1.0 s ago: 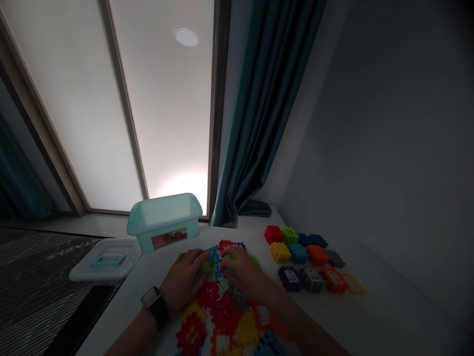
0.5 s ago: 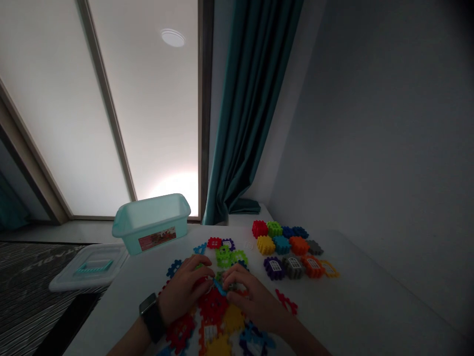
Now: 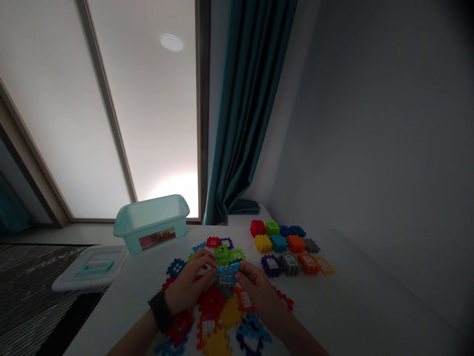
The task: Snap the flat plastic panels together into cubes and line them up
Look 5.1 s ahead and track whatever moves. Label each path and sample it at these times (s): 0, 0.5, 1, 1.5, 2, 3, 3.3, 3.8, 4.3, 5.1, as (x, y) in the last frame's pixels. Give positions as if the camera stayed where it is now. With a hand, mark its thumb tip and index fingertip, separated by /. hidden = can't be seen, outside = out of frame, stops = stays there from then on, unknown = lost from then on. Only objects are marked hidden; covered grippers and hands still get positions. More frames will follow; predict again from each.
light blue triangular panel: (229, 271) (222, 283) (222, 281) (223, 280) (219, 289) (220, 290) (220, 284) (221, 287) (225, 285) (293, 301)
left hand: (216, 269)/(215, 276) (208, 273)/(206, 286) (208, 281)/(212, 279) (208, 274)/(211, 278) (209, 271)/(205, 285) (217, 308)/(224, 279) (216, 307)/(221, 268) (218, 306)/(222, 269) (215, 305)/(222, 266) (270, 338)/(281, 317)
right hand: (233, 275)/(231, 279) (236, 281)/(230, 281) (236, 279)/(232, 280) (236, 279)/(233, 280) (230, 290)/(227, 289) (233, 288)/(227, 289) (231, 291)/(225, 285) (229, 295)/(222, 285) (233, 293)/(225, 284) (302, 315)/(291, 302)

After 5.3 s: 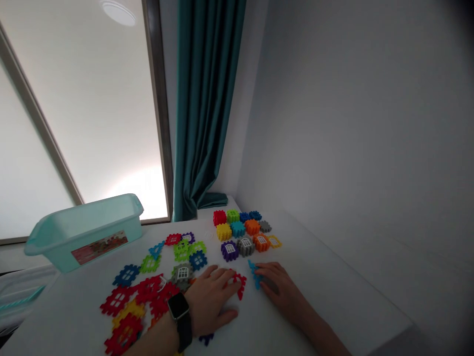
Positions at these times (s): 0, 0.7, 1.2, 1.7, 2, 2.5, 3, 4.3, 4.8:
solid orange square panel: (220, 289) (220, 289) (220, 289) (220, 289) (220, 289) (215, 288) (202, 285) (175, 274) (175, 273)
left hand: (237, 319)/(245, 289) (235, 319)/(242, 291) (233, 324)/(242, 291) (233, 314)/(240, 285) (222, 302)/(228, 284) (190, 302)/(199, 287) (170, 295)/(181, 278) (168, 287)/(170, 268) (169, 288)/(171, 267)
right hand: (260, 283)/(253, 276) (262, 285)/(253, 277) (258, 290)/(253, 278) (260, 289)/(254, 273) (255, 287)/(248, 276) (223, 304)/(216, 289) (220, 294)/(205, 277) (192, 280)/(185, 265) (192, 282)/(186, 267)

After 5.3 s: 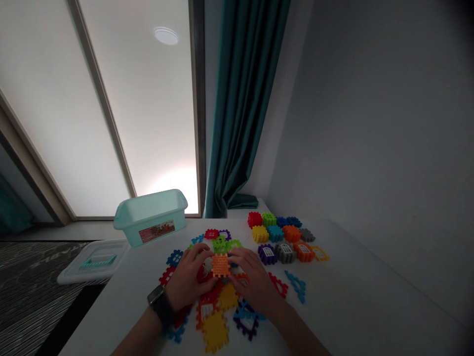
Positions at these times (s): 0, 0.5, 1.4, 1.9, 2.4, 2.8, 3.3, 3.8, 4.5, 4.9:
solid orange square panel: (221, 265) (224, 268) (224, 266) (221, 263) (225, 267) (227, 277) (222, 265) (222, 264) (220, 271) (225, 269)
left hand: (211, 277)/(215, 258) (215, 273)/(214, 270) (217, 265)/(214, 276) (216, 274)/(214, 265) (217, 283)/(211, 273) (218, 289)/(223, 268) (217, 278)/(216, 257) (218, 273)/(213, 267) (213, 260)/(209, 272) (216, 270)/(222, 280)
right hand: (234, 274)/(226, 263) (237, 268)/(232, 269) (237, 265)/(235, 268) (235, 268)/(232, 268) (236, 261)/(234, 268) (234, 263)/(233, 272) (234, 276)/(228, 258) (236, 271)/(231, 272) (229, 269)/(230, 273) (234, 268)/(231, 270)

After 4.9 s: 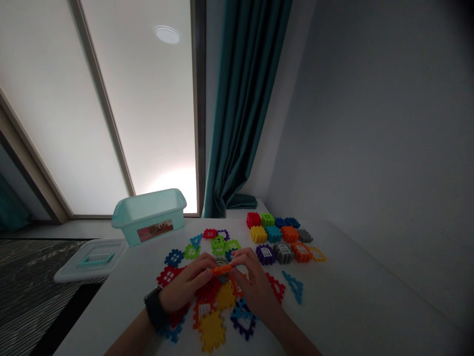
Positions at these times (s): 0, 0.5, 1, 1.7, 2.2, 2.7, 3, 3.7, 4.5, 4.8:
solid orange square panel: (222, 269) (219, 266) (224, 267) (241, 263) (274, 256) (299, 245) (296, 231) (291, 232) stops
left hand: (214, 270)/(219, 280) (209, 281)/(213, 260) (211, 281)/(217, 260) (233, 277)/(236, 259) (267, 268)/(268, 251) (284, 251)/(289, 243) (284, 246)/(288, 241) stops
right hand: (232, 268)/(229, 270) (233, 279)/(222, 265) (229, 278)/(223, 266) (252, 275)/(244, 265) (284, 267)/(275, 256) (306, 253)/(300, 242) (305, 238)/(299, 230) (300, 237)/(293, 231) stops

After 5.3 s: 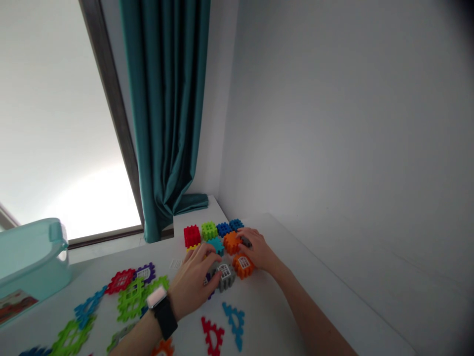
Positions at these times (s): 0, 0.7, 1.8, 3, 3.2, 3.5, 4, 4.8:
left hand: (218, 273)/(222, 265) (195, 279)/(198, 273) outside outside outside outside outside outside
right hand: (242, 246)/(236, 240) (216, 272)/(208, 264) outside outside outside outside outside outside

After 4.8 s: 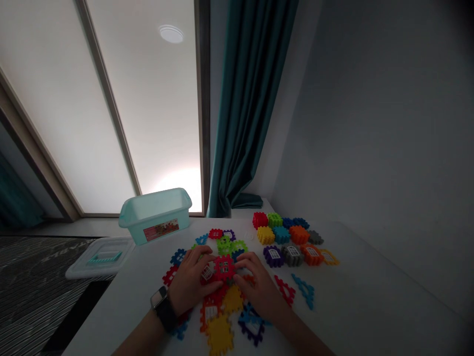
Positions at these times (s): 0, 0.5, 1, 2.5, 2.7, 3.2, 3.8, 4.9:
red square window panel: (224, 268) (230, 271) (230, 282) (226, 270) (227, 270) (226, 268) (228, 269) (229, 276)
left hand: (217, 281)/(217, 262) (218, 284)/(222, 264) (224, 294)/(226, 269) (221, 282)/(219, 261) (220, 283)/(220, 262) (218, 280)/(220, 259) (221, 281)/(222, 270) (225, 276)/(220, 284)
right hand: (235, 275)/(234, 275) (240, 265)/(241, 276) (236, 271)/(237, 281) (237, 283)/(229, 272) (239, 279)/(229, 272) (240, 278)/(231, 272) (242, 273)/(236, 274) (243, 275)/(237, 277)

